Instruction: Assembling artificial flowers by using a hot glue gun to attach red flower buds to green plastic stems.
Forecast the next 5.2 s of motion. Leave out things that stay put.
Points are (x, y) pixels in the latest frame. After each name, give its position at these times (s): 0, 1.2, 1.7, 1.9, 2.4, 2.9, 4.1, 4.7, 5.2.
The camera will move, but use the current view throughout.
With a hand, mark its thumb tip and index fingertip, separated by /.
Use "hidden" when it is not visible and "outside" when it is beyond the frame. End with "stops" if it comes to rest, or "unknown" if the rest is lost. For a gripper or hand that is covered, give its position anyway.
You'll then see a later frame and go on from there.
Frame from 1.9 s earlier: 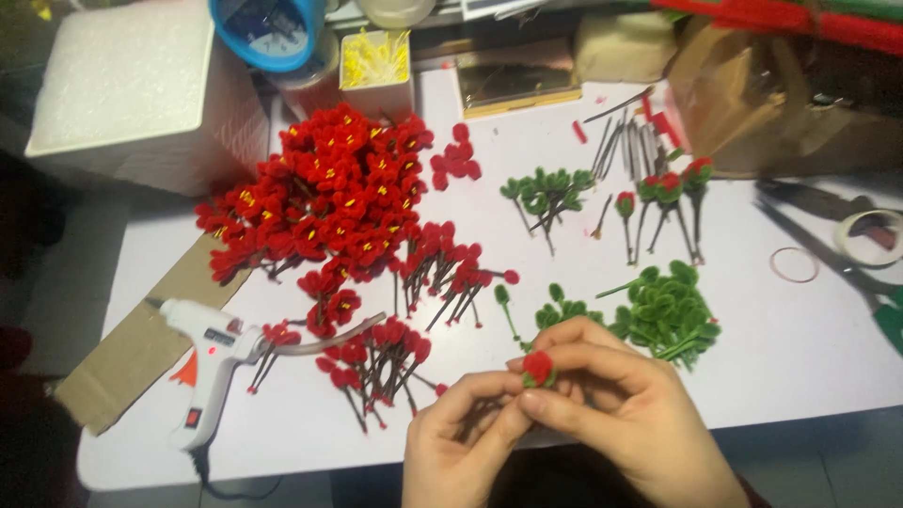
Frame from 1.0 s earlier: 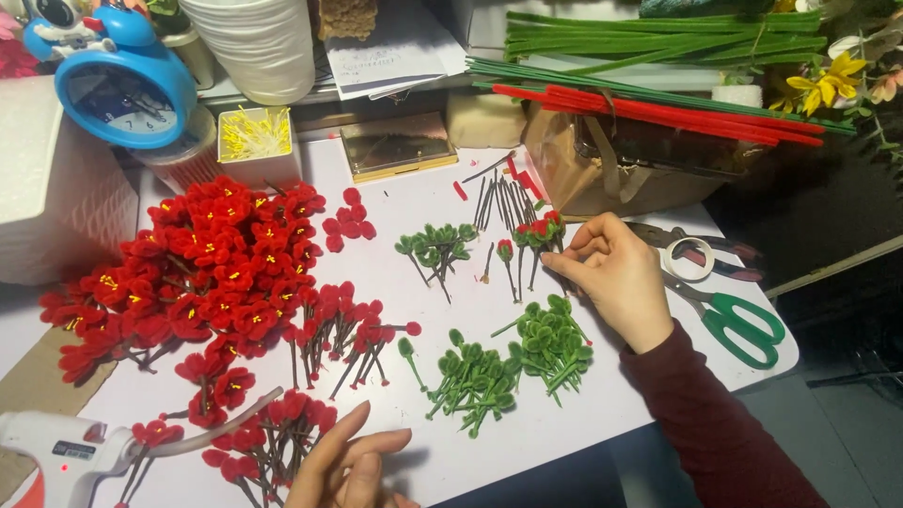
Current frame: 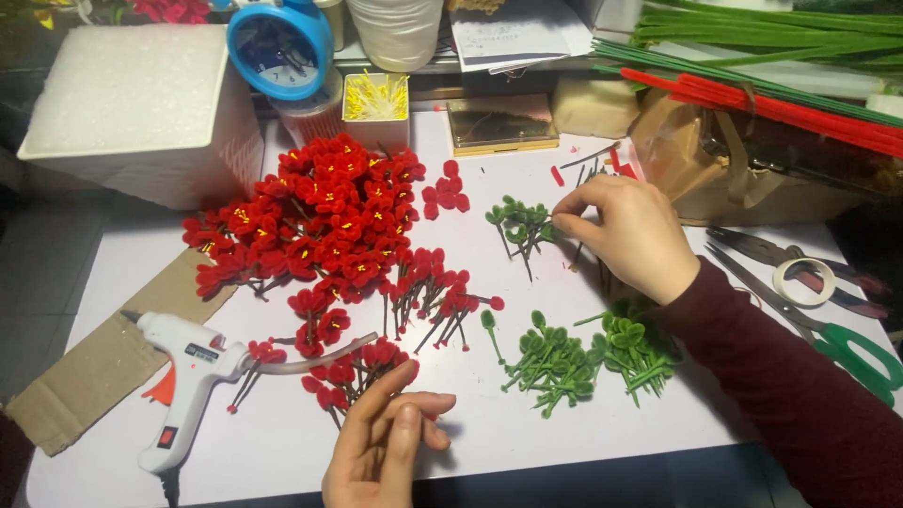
green three-leaf sepal stem: (547, 227) (405, 415) (409, 412) (421, 412) (409, 419) (347, 445) outside (23, 468) (19, 463)
white hot glue gun: (195, 361) (195, 361) (195, 361) (195, 361) (195, 361) (195, 361) (195, 361) (246, 289) (349, 343)
left hand: (408, 407)/(409, 365) (375, 425)/(384, 415) (397, 448)/(403, 404) (395, 442)/(410, 404) (366, 417)/(381, 375) (315, 460)/(299, 448) outside outside outside
right hand: (560, 221)/(564, 224) (401, 401)/(416, 377) (416, 424)/(420, 425) (431, 415)/(437, 422) (419, 418)/(422, 422) (358, 435)/(357, 438) (87, 465)/(119, 428) (153, 370)/(140, 360) (294, 423)/(259, 397)

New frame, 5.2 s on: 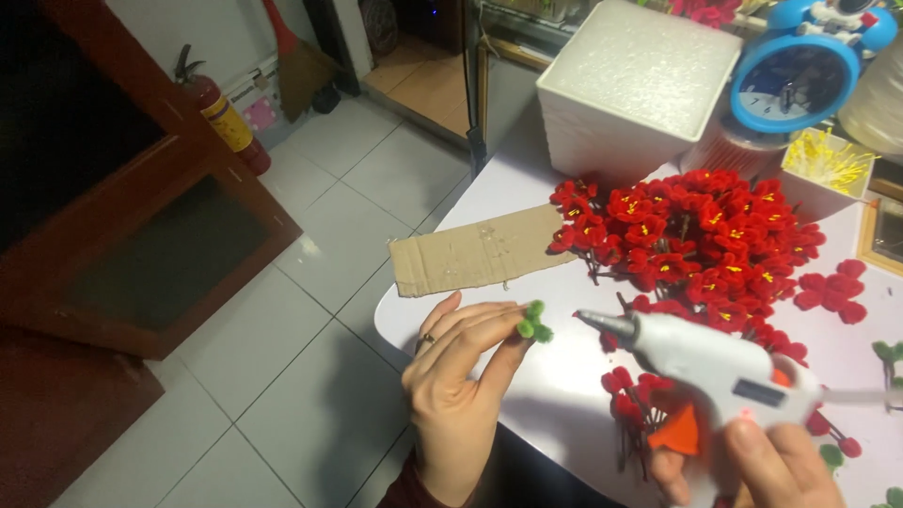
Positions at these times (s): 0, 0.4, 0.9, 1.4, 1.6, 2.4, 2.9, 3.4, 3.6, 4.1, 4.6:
green three-leaf sepal stem: (533, 323) (535, 334) (546, 340) (530, 333) (508, 325) (458, 322) (578, 351) (836, 473) outside outside outside
small red fuzzy bud: (852, 312) (852, 312) (852, 312) (852, 312) (852, 312) (852, 312) (852, 312) outside outside outside outside
white hot glue gun: (734, 388) (707, 405) (698, 398) (693, 418) (729, 395) (549, 303) (566, 323) stops
left hand: (528, 327)/(522, 323) (523, 335)/(525, 324) (535, 341)/(536, 333) (517, 335)/(520, 331) (503, 332)/(503, 324) (471, 334)/(448, 319) (588, 364)/(571, 346) (825, 481)/(828, 464) outside outside outside
right hand: (724, 441)/(703, 395) (731, 404)/(721, 339) (720, 397)/(742, 325) (697, 417)/(746, 350) (726, 428)/(774, 373) (568, 341)/(582, 342) outside outside outside outside outside

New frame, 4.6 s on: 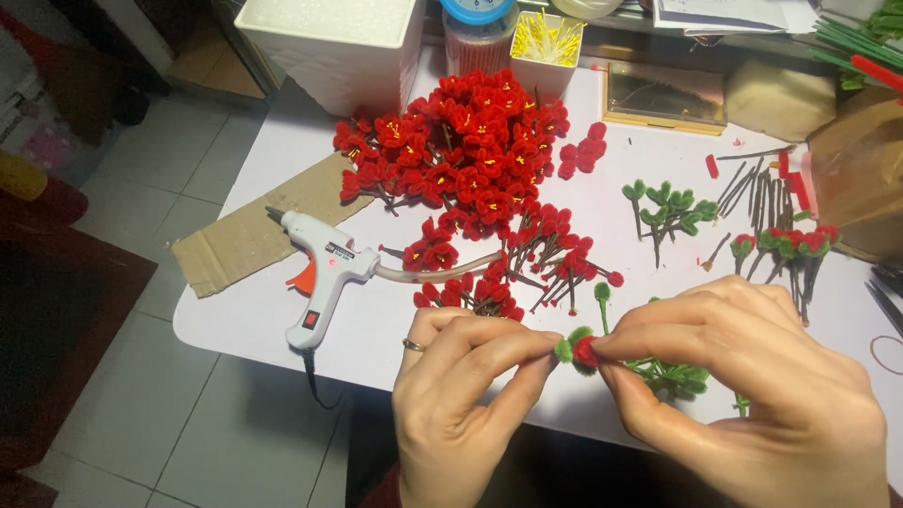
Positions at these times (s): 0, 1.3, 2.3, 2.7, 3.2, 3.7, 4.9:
green three-leaf sepal stem: (570, 346) (573, 355) (572, 366) (566, 365) (569, 357) (578, 360) (567, 341)
small red fuzzy bud: (586, 351) (581, 358) (578, 364) (575, 355) (573, 345) (578, 361) (553, 327)
left hand: (554, 345)/(552, 339) (566, 362)/(567, 343) (571, 382)/(566, 357) (573, 380)/(563, 362) (555, 345)/(559, 338) (572, 363)/(581, 357) (565, 356)/(544, 314)
right hand: (601, 353)/(599, 354) (608, 368)/(605, 363) (605, 380)/(599, 373) (600, 384)/(596, 370) (587, 365)/(607, 323) (604, 369)/(618, 341) (607, 363)/(593, 335)

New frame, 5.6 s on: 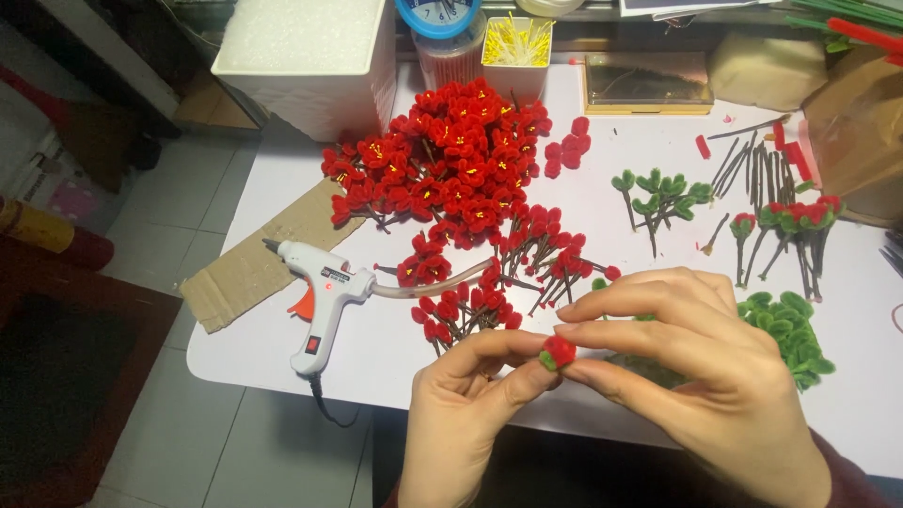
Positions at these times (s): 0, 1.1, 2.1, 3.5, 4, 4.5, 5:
green three-leaf sepal stem: (550, 360) (556, 359) (573, 374) (596, 362) (597, 356) (608, 370) (619, 373)
small red fuzzy bud: (560, 350) (562, 349) (572, 359) (598, 345) (604, 349) (615, 365) (626, 368)
left hand: (553, 368)/(549, 346) (555, 371)/(552, 350) (560, 366)/(576, 375) (586, 376)/(589, 357) (590, 370)/(596, 373) (603, 382)/(607, 387) (613, 385)/(614, 388)
right hand: (574, 371)/(565, 334) (589, 361)/(564, 338) (600, 387)/(583, 350) (619, 357)/(607, 340) (677, 344)/(610, 338) (664, 353)/(626, 354) (673, 358)/(638, 362)

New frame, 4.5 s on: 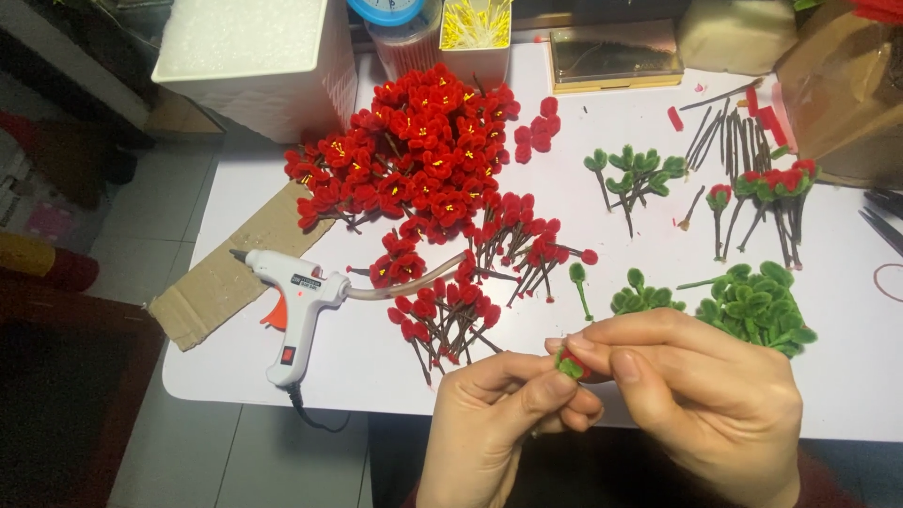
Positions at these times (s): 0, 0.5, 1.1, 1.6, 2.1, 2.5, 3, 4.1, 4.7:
green three-leaf sepal stem: (569, 367) (580, 369) (601, 347) outside (854, 180) (841, 173) hidden hidden hidden
small red fuzzy bud: (576, 361) (588, 364) (613, 339) outside (855, 167) (843, 161) hidden hidden hidden
green three-leaf sepal stem: (650, 174) (650, 174) (650, 174) (650, 174) (650, 174) (650, 174) (650, 174) (644, 165) (588, 238)
left hand: (566, 378)/(573, 383) (578, 380)/(581, 382) (593, 357)/(608, 384) (692, 382)/(696, 374) (616, 355)/(631, 358) (608, 367)/(602, 352) (485, 305)/(535, 274) (523, 338)/(533, 298) (520, 333)/(508, 272)
right hand: (619, 349)/(583, 351) (629, 353)/(597, 358) (620, 368)/(604, 300) (792, 277)/(805, 231) (845, 196)/(885, 160) (862, 197)/(885, 168) (689, 163)/(678, 146) (676, 161)/(672, 143) (579, 281)/(588, 244)

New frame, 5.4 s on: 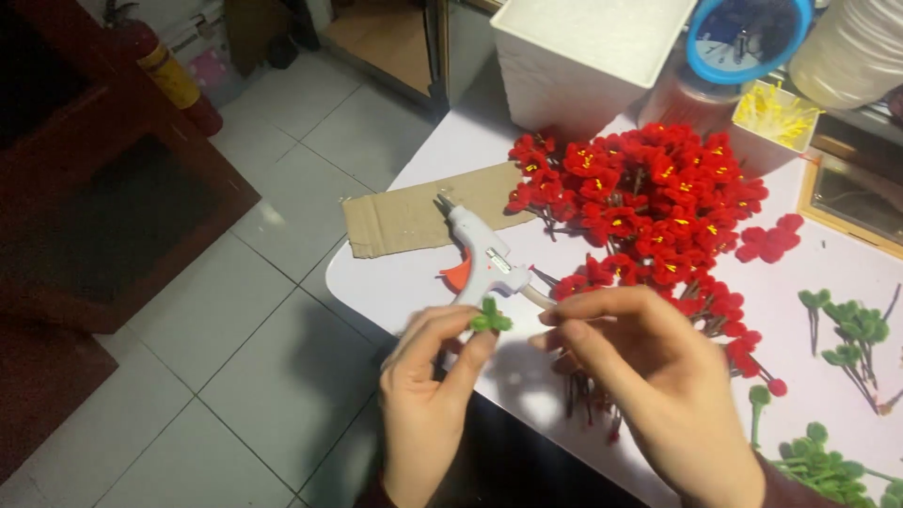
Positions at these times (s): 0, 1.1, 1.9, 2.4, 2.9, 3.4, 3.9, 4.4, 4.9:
green three-leaf sepal stem: (490, 317) (394, 325) (448, 280) (446, 279) (450, 283) (454, 287) stops
white hot glue gun: (487, 264) (545, 284) (660, 330) (622, 339) (613, 330) (613, 333) stops
left hand: (487, 333)/(487, 326) (362, 327)/(364, 319) (404, 284)/(402, 273) (401, 278)/(402, 265) (405, 280)/(410, 265) (412, 280)/(417, 267) (412, 281)/(417, 268) (417, 280)/(420, 269) (421, 279)/(424, 267)
right hand: (572, 331)/(561, 314) (510, 326)/(507, 315) (633, 307)/(572, 295) (582, 331)/(538, 312) (584, 334)/(543, 313) (565, 339)/(530, 312) (560, 323)/(526, 294) (564, 324)/(531, 289) (566, 331)/(539, 293)

